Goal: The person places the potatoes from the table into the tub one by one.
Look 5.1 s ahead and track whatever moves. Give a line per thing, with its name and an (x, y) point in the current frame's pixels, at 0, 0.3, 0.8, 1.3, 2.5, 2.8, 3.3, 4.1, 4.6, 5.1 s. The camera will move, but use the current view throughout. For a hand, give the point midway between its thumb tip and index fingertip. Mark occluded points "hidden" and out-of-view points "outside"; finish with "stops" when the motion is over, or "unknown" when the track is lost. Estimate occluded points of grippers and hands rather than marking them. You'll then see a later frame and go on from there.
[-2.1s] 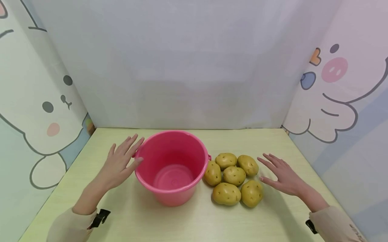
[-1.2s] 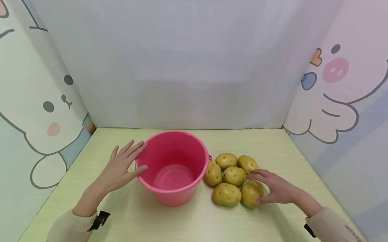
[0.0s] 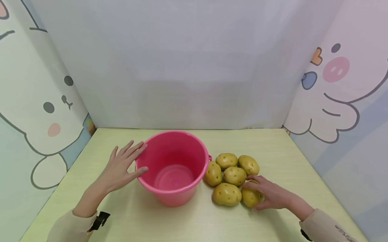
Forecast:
yellow potato: (252, 195) (252, 195) (252, 195) (253, 194) (267, 173) (269, 166) (271, 156) (268, 139) (257, 133) (243, 132)
right hand: (249, 201) (249, 202) (248, 201) (250, 200) (264, 179) (266, 173) (267, 162) (264, 146) (253, 140) (238, 137)

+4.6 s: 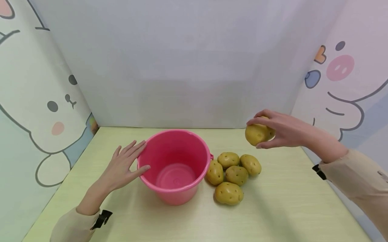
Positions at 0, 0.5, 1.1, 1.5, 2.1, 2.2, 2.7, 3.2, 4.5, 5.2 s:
yellow potato: (259, 132) (245, 131) (224, 132) (209, 133) (193, 132) (191, 132) (180, 135) (173, 139) (173, 148) (179, 170)
right hand: (255, 139) (240, 136) (219, 137) (204, 138) (188, 137) (186, 137) (175, 139) (167, 143) (165, 151) (169, 143)

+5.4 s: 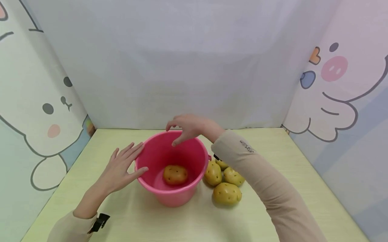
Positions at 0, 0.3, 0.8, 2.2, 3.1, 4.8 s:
right hand: (169, 140) (176, 137) (192, 132) (234, 148) (247, 163) (244, 171)

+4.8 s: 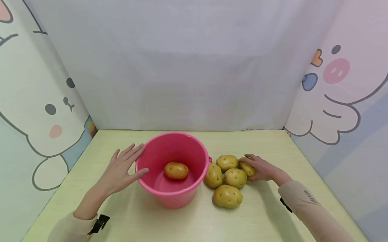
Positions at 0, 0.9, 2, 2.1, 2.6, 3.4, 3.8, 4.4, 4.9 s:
yellow potato: (248, 167) (249, 167) (260, 157) (261, 156) (262, 153) (255, 150) (248, 145) (240, 144) (235, 141)
right hand: (245, 173) (246, 172) (258, 163) (259, 162) (260, 160) (253, 157) (246, 153) (237, 152) (233, 150)

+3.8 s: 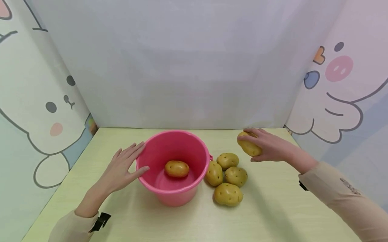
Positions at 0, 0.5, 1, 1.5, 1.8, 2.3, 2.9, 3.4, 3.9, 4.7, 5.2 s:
yellow potato: (249, 144) (241, 143) (237, 141) (233, 134) (228, 130) (218, 126) (201, 128) (185, 130) (177, 131) (170, 141) (171, 145)
right hand: (247, 151) (238, 151) (234, 149) (229, 142) (224, 138) (213, 133) (195, 135) (179, 137) (170, 137) (163, 147) (163, 150)

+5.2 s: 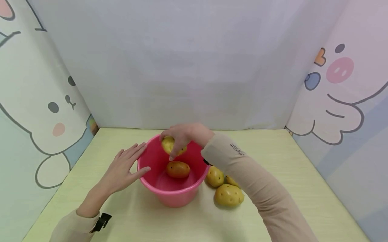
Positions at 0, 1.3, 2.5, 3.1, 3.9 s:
yellow potato: (173, 146) (167, 180) stops
right hand: (165, 151) (182, 140) (221, 139) (232, 159) (231, 180)

